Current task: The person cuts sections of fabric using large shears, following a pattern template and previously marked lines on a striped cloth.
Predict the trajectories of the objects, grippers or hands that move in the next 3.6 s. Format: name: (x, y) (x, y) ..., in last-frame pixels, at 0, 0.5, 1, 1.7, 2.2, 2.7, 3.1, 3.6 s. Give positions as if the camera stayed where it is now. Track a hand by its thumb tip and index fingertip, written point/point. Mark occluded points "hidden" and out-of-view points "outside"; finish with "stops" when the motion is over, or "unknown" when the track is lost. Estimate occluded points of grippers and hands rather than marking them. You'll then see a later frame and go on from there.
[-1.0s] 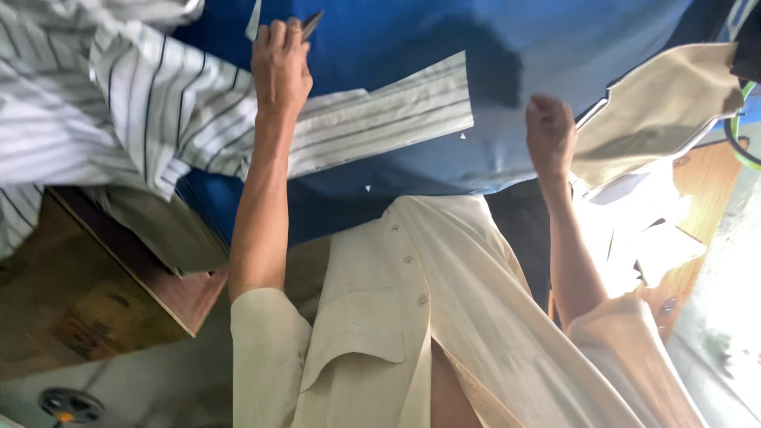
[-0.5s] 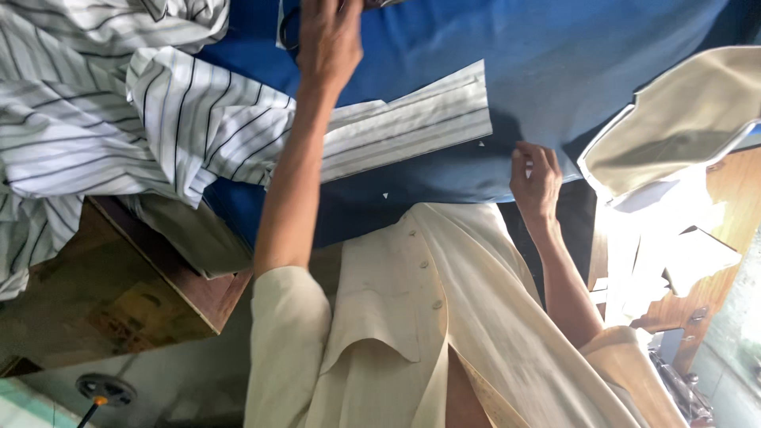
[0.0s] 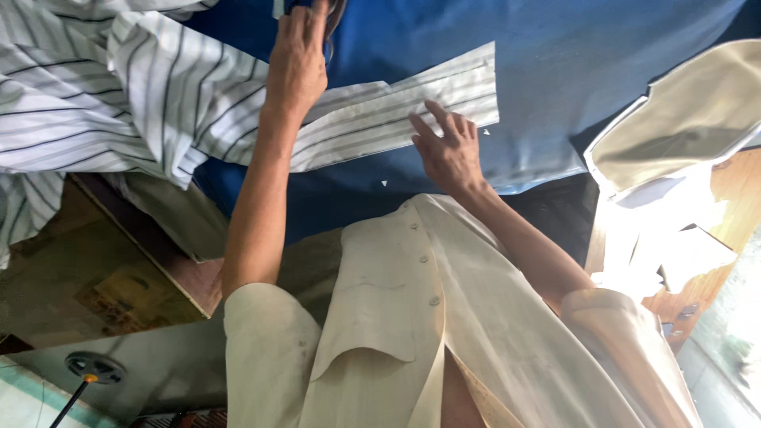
large metal shears: (329, 17) (369, 118) (418, 221) (418, 190) (420, 187) (421, 186) (421, 185) (417, 171)
large white striped cloth: (155, 95) (155, 95) (155, 95) (217, 122) (222, 114) (227, 112) (225, 123) (223, 118)
left hand: (315, 50)/outside (381, 147)/(382, 165) (429, 264)/(428, 271) (432, 228)/(432, 233) (435, 225)/(434, 230) (436, 223)/(435, 230) (434, 223)/(436, 234) (433, 210)/(438, 220)
right hand: (414, 135)/(411, 117) (448, 158)/(445, 151) (446, 143)/(435, 149) (466, 121)/(461, 132) (463, 125)/(464, 135) stops

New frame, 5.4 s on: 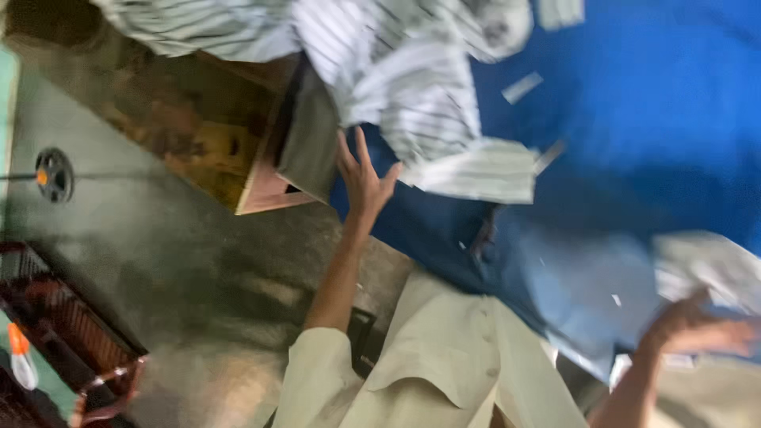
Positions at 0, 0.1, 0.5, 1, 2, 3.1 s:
large white striped cloth: (369, 65) (369, 65) (369, 65) outside outside outside
small striped fabric piece: (708, 269) (728, 290) hidden hidden hidden hidden
left hand: (403, 165)/(363, 134) (369, 119)/(321, 84) (300, 2)/outside outside (104, 34)/(73, 38) (317, 53)/(318, 31)
right hand: (728, 314)/(749, 312) (667, 276)/(714, 292) (438, 145)/(476, 96) (452, 4)/(457, 10) outside (282, 49)/(276, 33)

